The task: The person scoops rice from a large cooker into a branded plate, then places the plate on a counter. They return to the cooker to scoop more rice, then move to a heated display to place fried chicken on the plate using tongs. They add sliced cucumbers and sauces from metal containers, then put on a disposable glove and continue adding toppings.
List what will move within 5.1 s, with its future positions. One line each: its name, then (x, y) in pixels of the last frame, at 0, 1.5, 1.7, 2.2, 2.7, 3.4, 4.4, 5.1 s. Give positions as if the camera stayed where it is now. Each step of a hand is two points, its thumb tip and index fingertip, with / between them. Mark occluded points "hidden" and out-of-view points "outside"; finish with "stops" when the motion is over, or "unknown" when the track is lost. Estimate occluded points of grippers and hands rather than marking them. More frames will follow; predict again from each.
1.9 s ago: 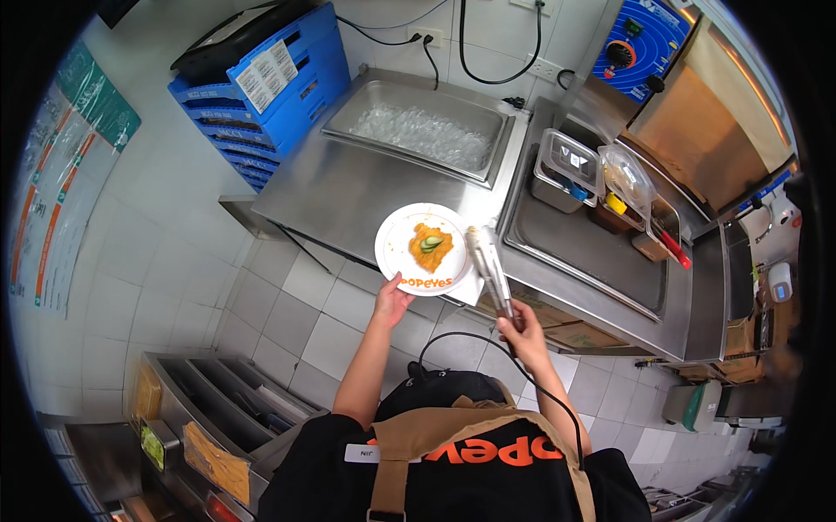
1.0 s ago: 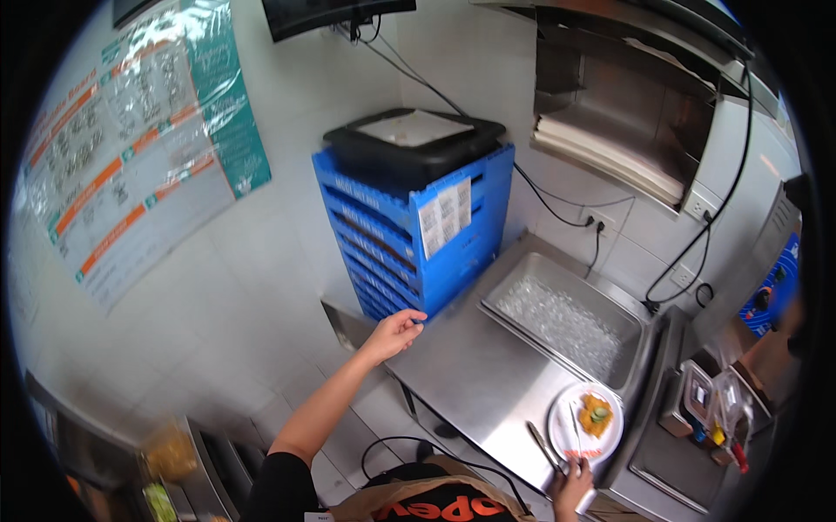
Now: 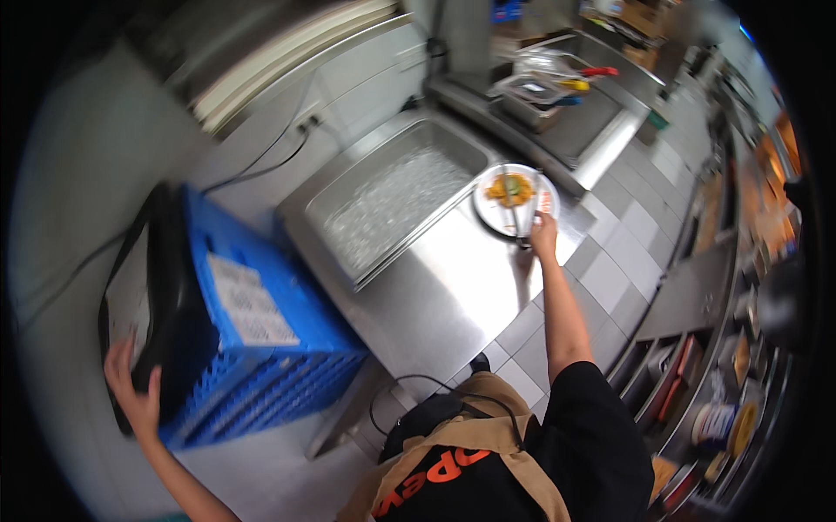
black bin lid with paper sheet: (131, 294) (131, 294) (131, 294) (131, 294) (131, 294) (131, 294) (131, 294) (94, 298)
left hand: (151, 368)/(131, 344) (756, 223)/(759, 225) (771, 301)/(773, 304) (750, 282)/(752, 292) (668, 270)/(695, 237) (319, 433)/(329, 369) (184, 505)/(170, 486) (115, 379)/(117, 370)
right hand: (535, 223)/(536, 213) (728, 380)/(726, 383) (757, 340)/(756, 341) (745, 285)/(743, 283) (648, 280)/(637, 273) (413, 423)/(409, 424) (262, 491)/(252, 498) (84, 305)/(71, 304)

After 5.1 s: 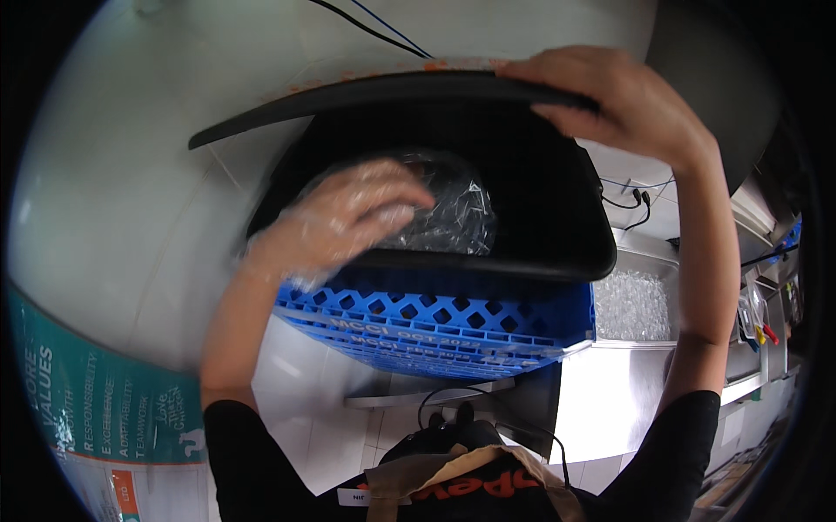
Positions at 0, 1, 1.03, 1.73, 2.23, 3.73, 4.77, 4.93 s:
black bin lid with paper sheet: (398, 91) (416, 102) (414, 101) (420, 85) (420, 79) (395, 90) (534, 198) (664, 279)
clear plastic bun bag: (441, 209) (416, 214) (418, 213) (440, 188) (421, 201) (407, 301) stops
burger bun: hidden (391, 176) (391, 176) (383, 198) (378, 211) (319, 194) (273, 444) (539, 403)
left hand: (410, 213)/(417, 206) (342, 208)/(339, 211) (354, 223)/(353, 230) (408, 117)/(440, 163) (437, 177)/(430, 175) (319, 200)/(328, 167) (338, 496)/(242, 409) (550, 418)/(576, 382)
right hand: (550, 122)/(517, 82) (556, 105)/(521, 66) (556, 104)/(520, 65) (553, 100)/(514, 57) (545, 88)/(508, 49) (490, 105)/(457, 69) (520, 257)/(498, 233) (630, 341)/(634, 325)

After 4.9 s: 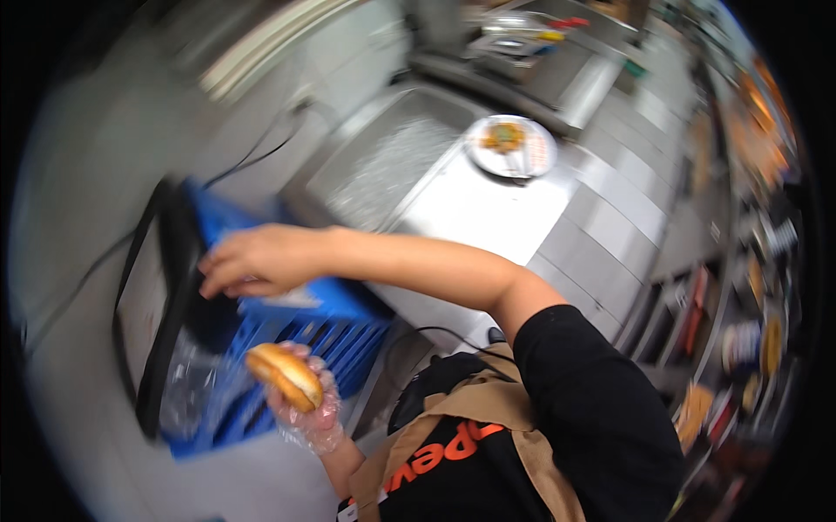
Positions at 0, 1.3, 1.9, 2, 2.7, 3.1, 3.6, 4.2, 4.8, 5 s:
black bin lid with paper sheet: (144, 300) hidden hidden hidden hidden (159, 313) stops
burger bun: (283, 376) hidden hidden hidden hidden (435, 269) stops
steel pan of mayonnaise: hidden (768, 241) (763, 238) (762, 231) (760, 166) (720, 142) (621, 197) (396, 203) (373, 203) (377, 205)
metal spoon: hidden (768, 246) (758, 249) (758, 244) (766, 178) (729, 148) (625, 185) (408, 187) (381, 195) (380, 198)
steel pan of pickled jalapenos: hidden (775, 290) (775, 290) (775, 290) (764, 308) (769, 288) (728, 163) (417, 98) (344, 169) (345, 180)
left hand: (267, 392)/(278, 343) (572, 134)/(558, 113) (741, 196)/(739, 197) (746, 211)/(743, 212) (740, 153)/(737, 149) (698, 148)/(686, 139) (583, 238)/(562, 237) (393, 237)/(379, 245) (397, 221)/(399, 235) (399, 219)/(401, 233)
right hand: (241, 296)/(216, 295) (743, 246)/(740, 249) (744, 249)/(746, 255) (744, 247)/(745, 252) (763, 299)/(758, 297) (766, 271)/(764, 269) (737, 186)/(732, 182) (449, 101)/(438, 96) (368, 154)/(363, 150) (362, 162)/(358, 158)

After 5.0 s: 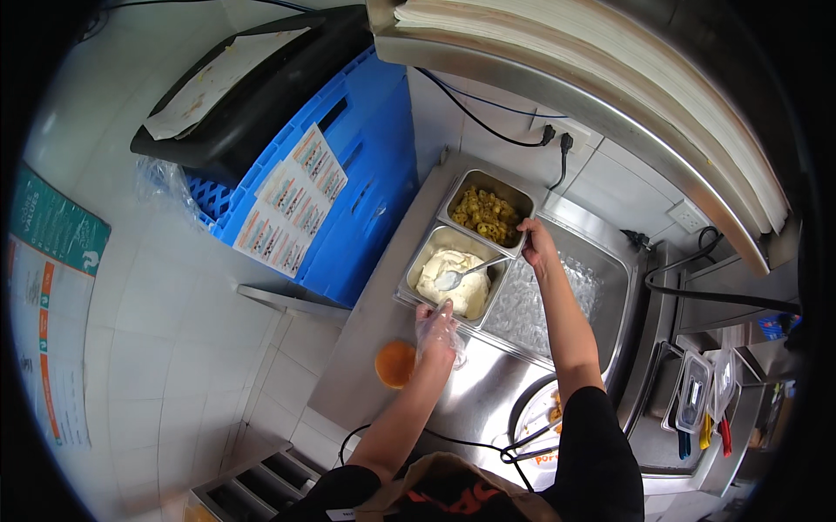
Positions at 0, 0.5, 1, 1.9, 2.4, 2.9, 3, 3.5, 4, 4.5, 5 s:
metal spoon: (472, 270) (484, 218) (443, 277) (443, 277) (447, 272) (500, 271) hidden hidden hidden hidden hidden
left hand: (450, 302)/(434, 308) (444, 304)/(429, 306) (445, 302)/(429, 304) (441, 319)/(439, 324) (353, 342)/(349, 344) (340, 353)/(334, 349) (332, 350)/(335, 350) (386, 334)/(433, 352) outside outside outside
right hand: (520, 225)/(524, 217) (508, 227)/(511, 220) (511, 218)/(513, 210) (509, 230)/(515, 224) (449, 279)/(449, 274) (477, 279)/(478, 270) (467, 287)/(473, 280) (548, 475)/(535, 437) outside outside outside

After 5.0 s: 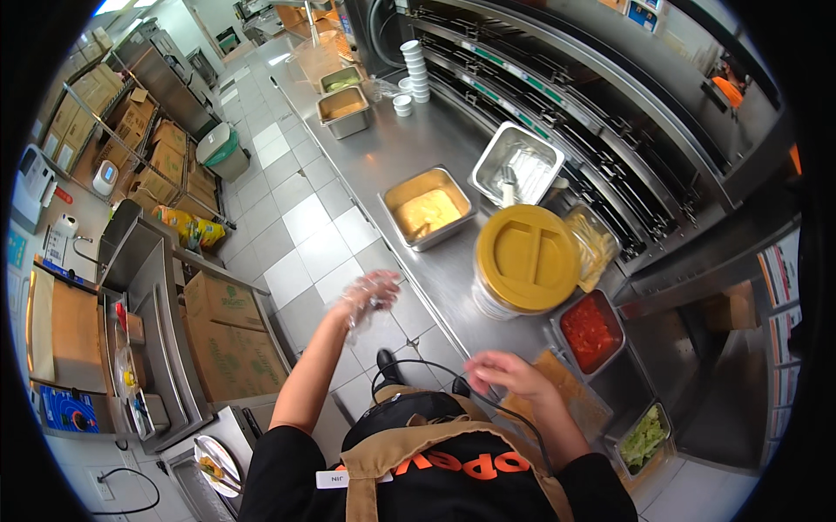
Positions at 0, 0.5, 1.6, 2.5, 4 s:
steel pan of yellow-orange sauce: (427, 207) (424, 202) (214, 184) (182, 224) (173, 505)
steel pan of sliced cucumbers: (341, 81) (341, 81) (350, 88) (356, 56) (175, 484)
left hand: (394, 284)/(396, 278) (423, 228)/(413, 228) (206, 222)/(204, 220) (193, 268)/(189, 276) (191, 513)/(191, 517)
right hand: (480, 373)/(467, 368) (422, 261)/(427, 253) (375, 86)/(386, 88) (380, 42)/(381, 44) (160, 477)/(157, 478)

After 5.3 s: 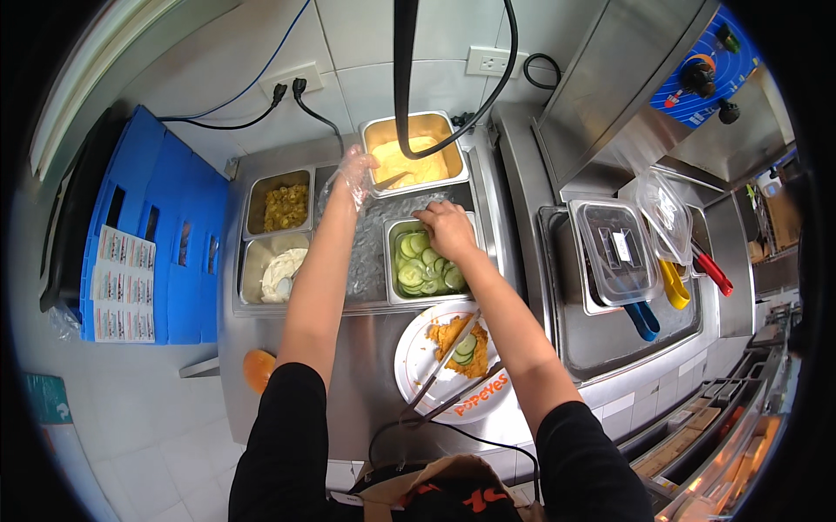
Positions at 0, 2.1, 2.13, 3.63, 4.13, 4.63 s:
steel pan of yellow-orange sauce: (413, 153) (427, 185) (428, 185) (438, 225) hidden hidden
left hand: (375, 160)/(367, 147) (394, 196)/(391, 186) (394, 196)/(391, 187) (470, 262)/(465, 240) outside unknown
right hand: (431, 227)/(417, 216) (493, 242)/(498, 230) (490, 243)/(496, 231) (535, 490)/(544, 479) unknown

